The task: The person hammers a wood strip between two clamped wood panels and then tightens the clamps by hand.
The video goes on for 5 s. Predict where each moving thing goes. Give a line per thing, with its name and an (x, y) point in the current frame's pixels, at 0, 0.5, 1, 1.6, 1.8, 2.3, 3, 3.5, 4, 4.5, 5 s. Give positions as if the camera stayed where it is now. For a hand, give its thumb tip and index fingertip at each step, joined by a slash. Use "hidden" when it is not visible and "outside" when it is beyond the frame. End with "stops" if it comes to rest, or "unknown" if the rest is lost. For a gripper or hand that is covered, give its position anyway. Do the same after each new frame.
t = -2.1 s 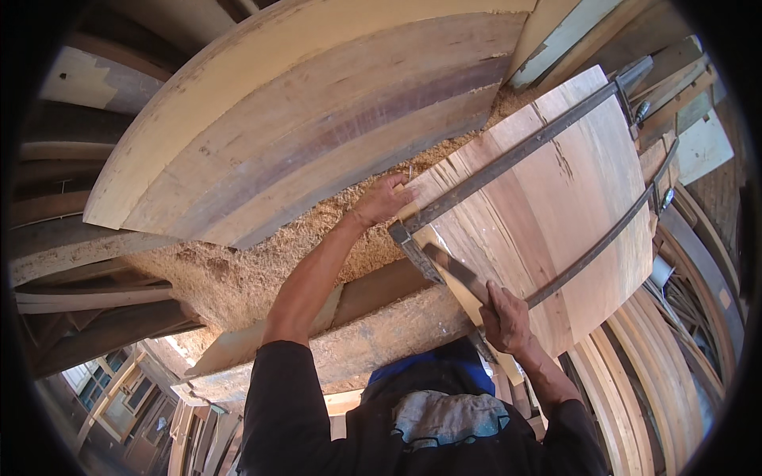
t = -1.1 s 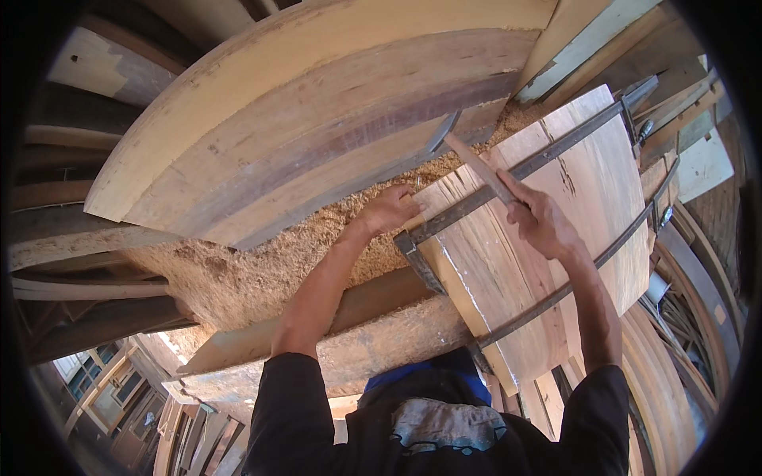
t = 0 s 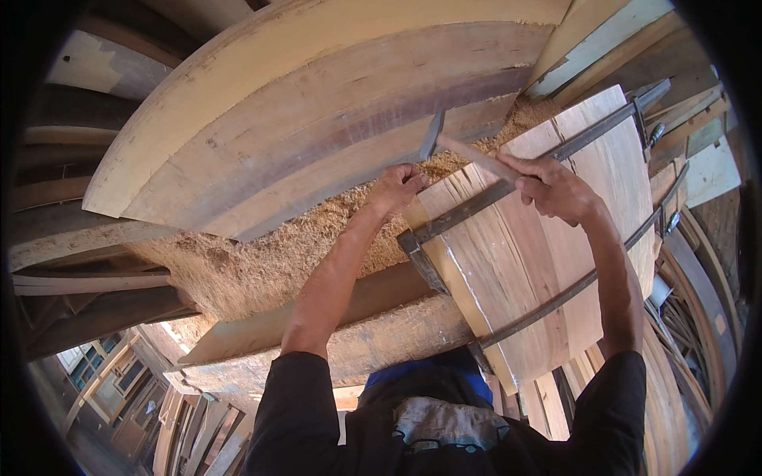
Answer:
hammer with wooden handle: (479, 158) (480, 157) (492, 117) (476, 160) (486, 140) (480, 165) (473, 174) (488, 152) (476, 176) (513, 114) (477, 186)
left hand: (427, 178)/(422, 186) (430, 206)/(421, 201) (433, 204)/(422, 203) (427, 206)/(422, 186) (425, 206)/(426, 186) (423, 206)/(426, 187) (424, 210)/(425, 194) (428, 211)/(423, 203) stops
right hand: (523, 184)/(505, 160) (527, 188)/(508, 160) (528, 170)/(513, 139) (521, 183)/(504, 155) (525, 179)/(510, 150) (530, 174)/(513, 149) (526, 193)/(504, 165) (523, 200)/(509, 162) (527, 189)/(505, 157) (532, 177)/(519, 140) (527, 191)/(512, 159)

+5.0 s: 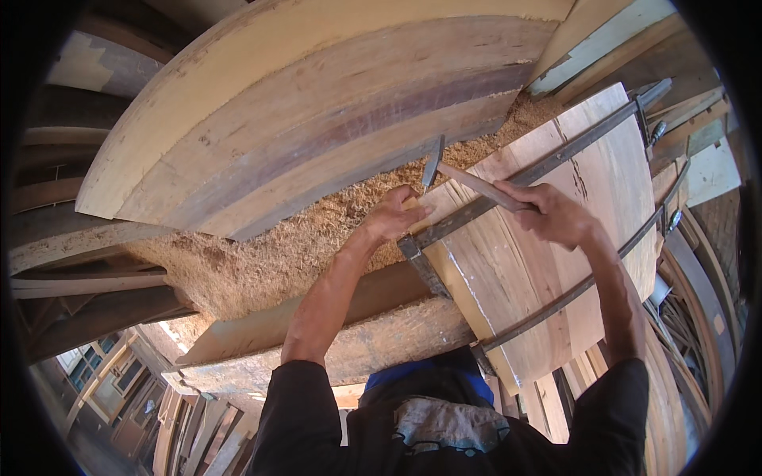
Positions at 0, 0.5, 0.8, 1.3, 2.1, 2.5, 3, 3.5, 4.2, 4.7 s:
hammer with wooden handle: (479, 184) (516, 120) (497, 141) (469, 188) (576, 289) (600, 341) (577, 348) (579, 344) (517, 284) (481, 275)
left hand: (433, 209)/(424, 207) (432, 210)/(421, 209) (432, 210)/(421, 207) (430, 211)/(421, 207) (411, 209)/(412, 200) (399, 174)/(410, 173) (384, 188)/(407, 187) (451, 251)/(456, 243) (469, 258)/(465, 242) (464, 257)/(462, 240)
right hand: (530, 189)/(515, 156) (529, 188)/(517, 153) (533, 183)/(520, 150) (518, 206)/(503, 174) (554, 315)/(550, 305) (575, 350)/(573, 351) (556, 348)/(555, 348) (555, 347)/(552, 349) (506, 315)/(522, 294) (487, 306)/(497, 275)

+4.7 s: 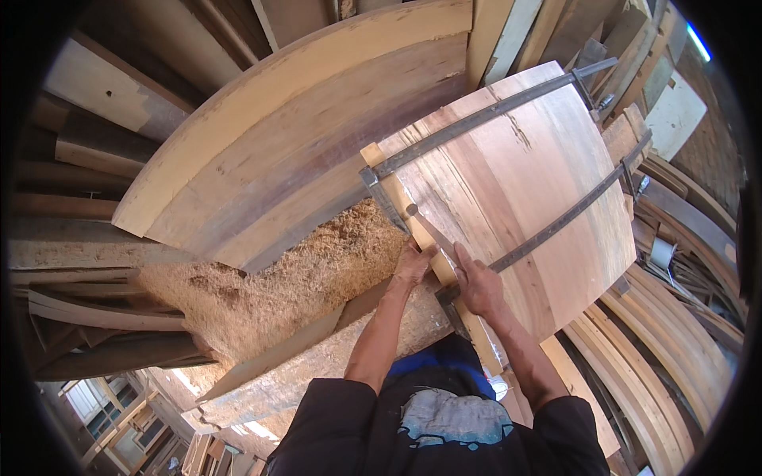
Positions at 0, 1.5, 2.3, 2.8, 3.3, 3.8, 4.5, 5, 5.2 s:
hammer with wooden handle: (438, 238) (561, 313) (561, 313) (561, 313) (561, 313) (561, 313) (570, 297) (542, 270) (480, 244)
left hand: (438, 246)/(434, 233) (410, 294)/(392, 292) (439, 318)/(446, 312) (454, 331)/(470, 328) (446, 340)/(469, 327) (424, 336)/(419, 336) (406, 235)/(408, 238) (367, 247)/(381, 234) (369, 245)/(385, 228)
right hand: (460, 274)/(461, 244) (548, 321)/(564, 308) (548, 318)/(569, 299) (569, 304)/(574, 296) (599, 272)/(598, 272) (599, 251)/(595, 242) (563, 292)/(564, 286) (545, 272)/(533, 249) (510, 254)/(501, 235)

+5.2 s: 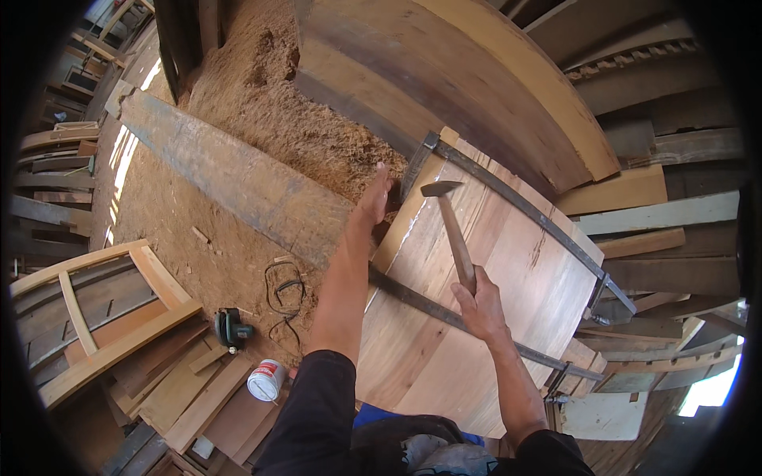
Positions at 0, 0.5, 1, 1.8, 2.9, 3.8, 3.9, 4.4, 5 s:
hammer with wooden handle: (456, 239) (424, 206) (434, 203) (460, 334) stops
long steel bar clamp: (526, 208) (512, 202) (515, 205) (559, 228) (583, 247) (571, 249) (577, 252) (549, 233) (517, 219)
left hand: (379, 162)/(393, 178) (375, 165)/(404, 182) (371, 167)/(388, 182) (392, 166)/(378, 171) (370, 158)/(346, 155) (496, 337)/(512, 312) (503, 344)/(516, 321) (509, 345)/(518, 322) (517, 347)/(521, 324)
right hand: (452, 285)/(460, 270) (442, 243)/(459, 242) (445, 239)/(461, 239) (513, 349)/(518, 340) (584, 318)/(592, 308) (572, 305)/(570, 300) (572, 304)/(569, 296) stops

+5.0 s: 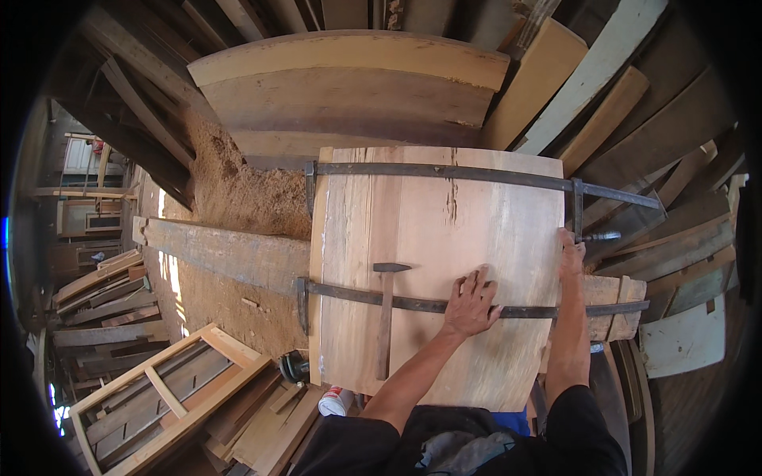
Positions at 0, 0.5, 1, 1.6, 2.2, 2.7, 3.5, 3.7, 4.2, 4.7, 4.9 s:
long steel bar clamp: (470, 174) (481, 175) (487, 176) (481, 177) (494, 177) (491, 178) (478, 181) (481, 178) (498, 178) (481, 183) (478, 184)
left hand: (499, 308)/(494, 282) (489, 310)/(488, 284) (485, 309)/(483, 283) (490, 309)/(488, 283) (485, 308)/(486, 283) (489, 306)/(486, 283) (491, 307)/(487, 285) (489, 308)/(486, 284) (501, 298)/(493, 271) (506, 300)/(493, 275) (512, 299)/(498, 274)
right hand: (564, 230)/(568, 233) (556, 232)/(562, 234) (550, 239)/(558, 245) (550, 235)/(552, 239) (602, 239)/(605, 224) (599, 247)/(597, 244) (594, 252)/(595, 245) (590, 248)/(593, 230) (615, 224)/(606, 211) (616, 222)/(614, 229) (615, 222)/(614, 228)

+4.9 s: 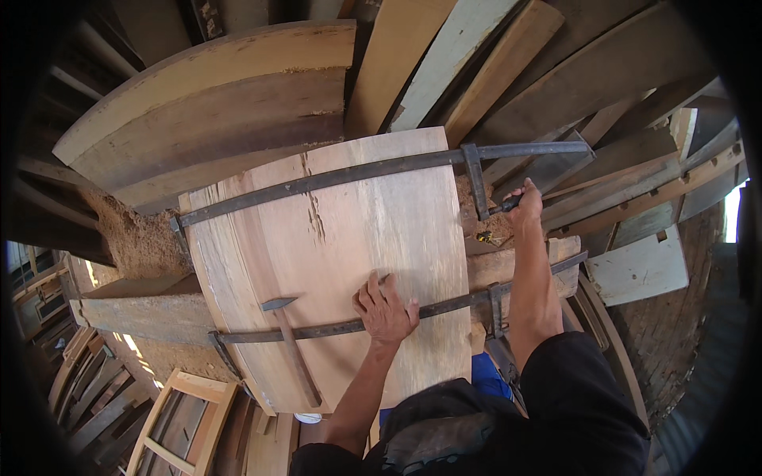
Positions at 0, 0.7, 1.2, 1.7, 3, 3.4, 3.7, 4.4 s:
long steel bar clamp: (351, 174) (340, 180) (343, 170) (342, 170) (331, 175) (328, 180) (325, 181) (337, 178)
left hand: (411, 300)/(388, 278) (406, 301)/(383, 279) (417, 297)/(390, 276) (223, 282)/(202, 279) (176, 257)/(183, 249) (177, 265)/(182, 261) (180, 262)/(184, 257) (181, 252)/(177, 255)
right hand: (525, 177)/(525, 185) (532, 187)/(525, 187) (533, 176)/(533, 186) (533, 182)/(518, 175) (534, 182)/(521, 182) (534, 183)/(529, 187) (538, 181)/(537, 194) (527, 183)/(518, 184)

